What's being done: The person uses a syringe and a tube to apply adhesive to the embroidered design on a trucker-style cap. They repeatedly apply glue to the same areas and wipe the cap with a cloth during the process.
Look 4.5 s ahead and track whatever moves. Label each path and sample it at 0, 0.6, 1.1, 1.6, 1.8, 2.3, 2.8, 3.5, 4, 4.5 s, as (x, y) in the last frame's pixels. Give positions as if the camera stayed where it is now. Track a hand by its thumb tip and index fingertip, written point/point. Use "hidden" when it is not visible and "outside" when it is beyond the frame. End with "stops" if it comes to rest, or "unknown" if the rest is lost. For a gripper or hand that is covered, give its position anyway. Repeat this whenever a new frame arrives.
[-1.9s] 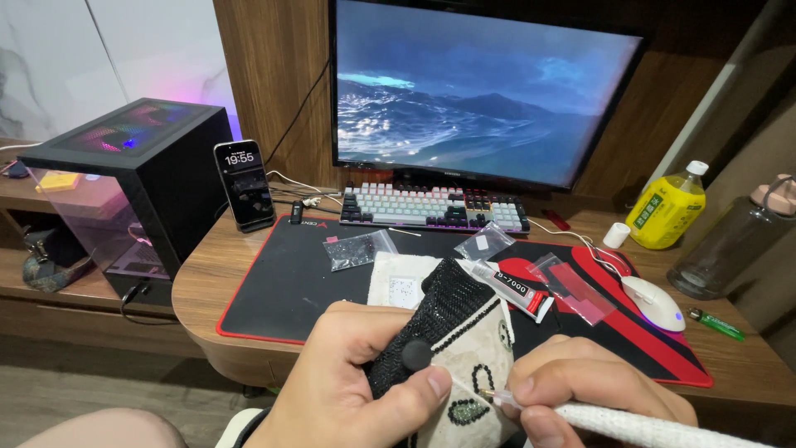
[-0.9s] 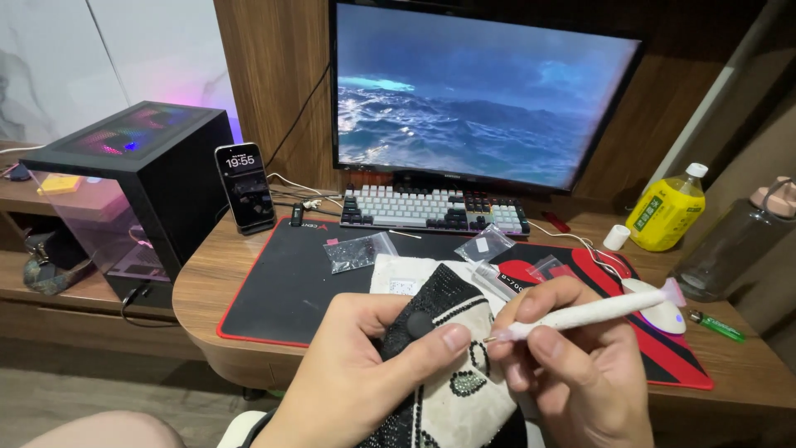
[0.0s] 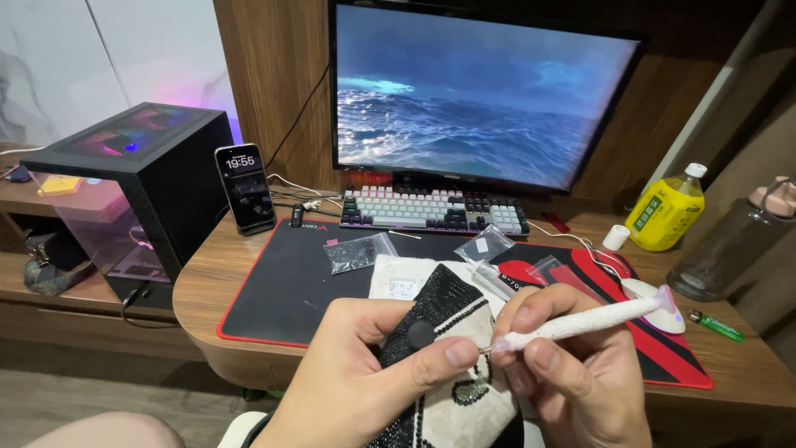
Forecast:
black and cream trucker cap: (448, 371) (277, 308) (274, 290) (252, 288) (247, 289) (246, 285) (246, 288) (391, 327) (455, 367) (453, 366)
white applicator pen with pink end: (582, 324) (552, 254) (482, 271) (432, 269) (434, 269) (421, 269) (419, 270) (552, 251) (645, 332) (644, 344)
left hand: (472, 347)/(426, 382) (221, 218)/(219, 261) (234, 205)/(239, 240) (194, 201)/(197, 242) (190, 200)/(186, 249) (186, 200)/(179, 253) (192, 200)/(192, 248) (402, 254)/(370, 295) (460, 311)/(414, 356) (461, 312)/(409, 358)
right hand: (534, 346)/(521, 330) (508, 238)/(494, 224) (453, 269)/(444, 263) (410, 277)/(411, 283) (412, 276)/(412, 285) (399, 277)/(400, 283) (397, 278)/(400, 288) (515, 247)/(498, 266) (549, 318)/(542, 331) (533, 321)/(530, 338)

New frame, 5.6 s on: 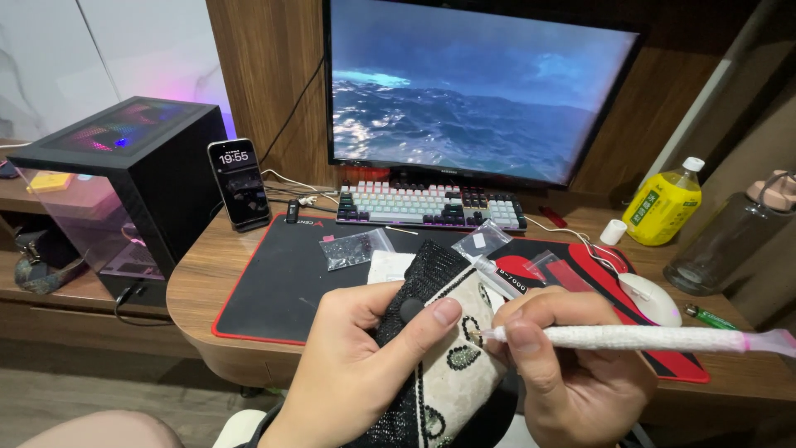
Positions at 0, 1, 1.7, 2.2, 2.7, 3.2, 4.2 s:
black and cream trucker cap: (445, 357) (445, 357) (439, 357) (424, 355) (246, 276) (233, 271) (239, 275)
white applicator pen with pink end: (637, 339) (637, 340) (618, 282) (531, 252) (468, 246) (429, 257) (426, 260)
left hand: (453, 308)/(412, 349) (453, 307)/(409, 352) (447, 299)/(388, 337) (442, 294)/(399, 332) (216, 192)/(229, 222) (189, 188)/(197, 229) (197, 191)/(202, 233)
right hand: (519, 317)/(515, 332) (516, 318)/(516, 335) (562, 284)/(552, 303) (526, 240)/(512, 261) (435, 247)/(440, 262) (406, 262)/(407, 271) (406, 262)/(403, 272)

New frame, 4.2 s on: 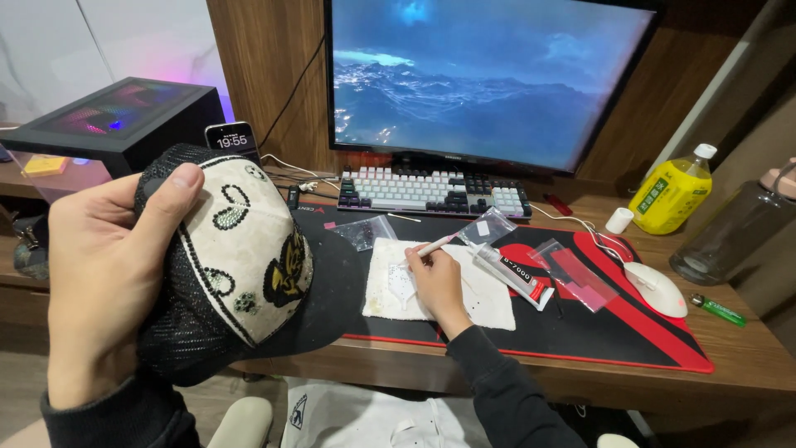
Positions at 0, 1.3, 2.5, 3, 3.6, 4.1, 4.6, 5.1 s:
black and cream trucker cap: (239, 261) (316, 281) (457, 341) (452, 341) (454, 341) (453, 340) (445, 337) (440, 341)
white applicator pen with pink end: (430, 248) (516, 202) (671, 339) (667, 342) (667, 345) (667, 346) (653, 296) (630, 303)
left hand: (193, 173)/(200, 218) (305, 194)/(307, 232) (459, 297)/(401, 342) (457, 294)/(405, 338) (457, 294)/(408, 339) (458, 293)/(408, 340) (450, 285)/(390, 332) (444, 285)/(376, 318)
right hand: (409, 250)/(407, 260) (497, 190)/(479, 209) (540, 314)/(532, 320) (530, 314)/(523, 316) (526, 314)/(519, 316) (525, 314)/(517, 318) (552, 288)/(532, 295) (526, 300)/(516, 309)

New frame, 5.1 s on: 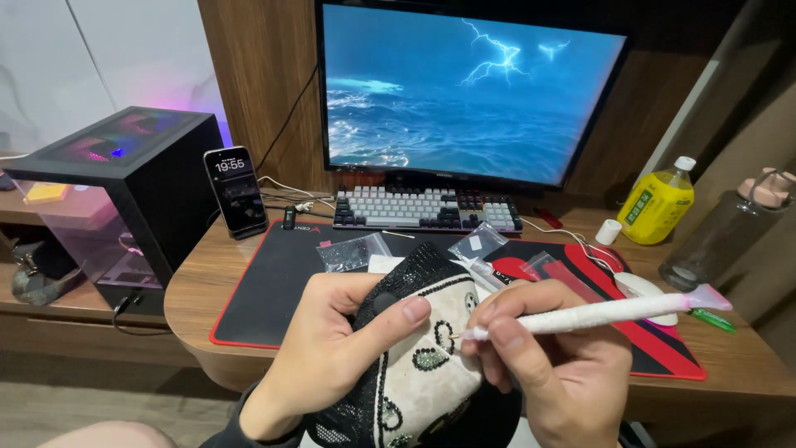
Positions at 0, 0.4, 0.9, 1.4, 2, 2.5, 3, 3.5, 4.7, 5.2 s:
black and cream trucker cap: (420, 358) (344, 331) (358, 343) (411, 371) (410, 375) (410, 374) (409, 374) (407, 374) (245, 294) (240, 293)
white applicator pen with pink end: (595, 316) (561, 238) (550, 286) (546, 292) (546, 296) (548, 297) (546, 295) (545, 291) (433, 256) (430, 255)
left hand: (424, 304)/(359, 337) (311, 257)/(303, 292) (359, 279)/(348, 307) (428, 314)/(374, 351) (431, 326)/(385, 363) (432, 326)/(382, 364) (431, 325)/(392, 364) (431, 325)/(380, 360) (216, 216)/(198, 275) (214, 215)/(197, 272)
right hand: (499, 316)/(491, 324) (504, 232)/(498, 246) (485, 286)/(480, 280) (486, 305)/(480, 327) (487, 309)/(479, 333) (484, 310)/(478, 330) (482, 309)/(477, 334) (490, 305)/(484, 329) (409, 265)/(407, 271) (411, 264)/(409, 272)

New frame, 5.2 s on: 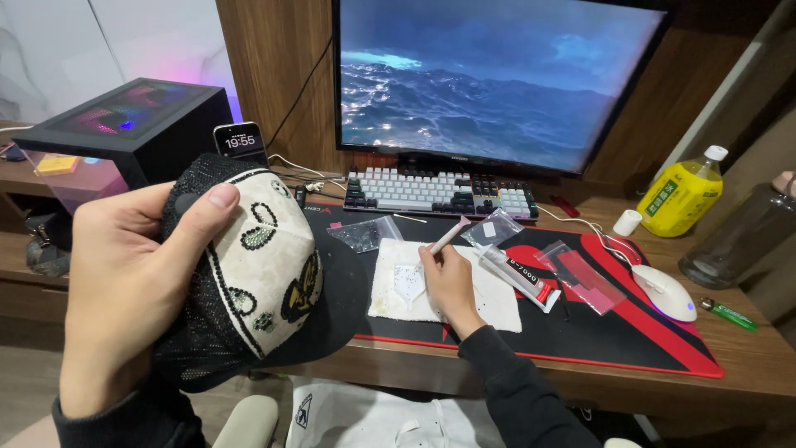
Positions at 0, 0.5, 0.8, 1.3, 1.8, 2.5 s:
black and cream trucker cap: (255, 274) (254, 271) (256, 270) (255, 271) (257, 274) (369, 310)
white applicator pen with pink end: (444, 240) (442, 242) (432, 247) (430, 246) (432, 246) (560, 217)
left hand: (228, 191)/(211, 251) (234, 190)/(217, 249) (233, 189)/(219, 247) (235, 189)/(227, 244) (237, 192)/(226, 249) (386, 239)/(348, 282)
right hand: (424, 248)/(422, 256) (422, 249)/(420, 257) (408, 256)/(407, 261) (408, 255)/(406, 262) (410, 254)/(407, 261) (524, 219)/(505, 235)

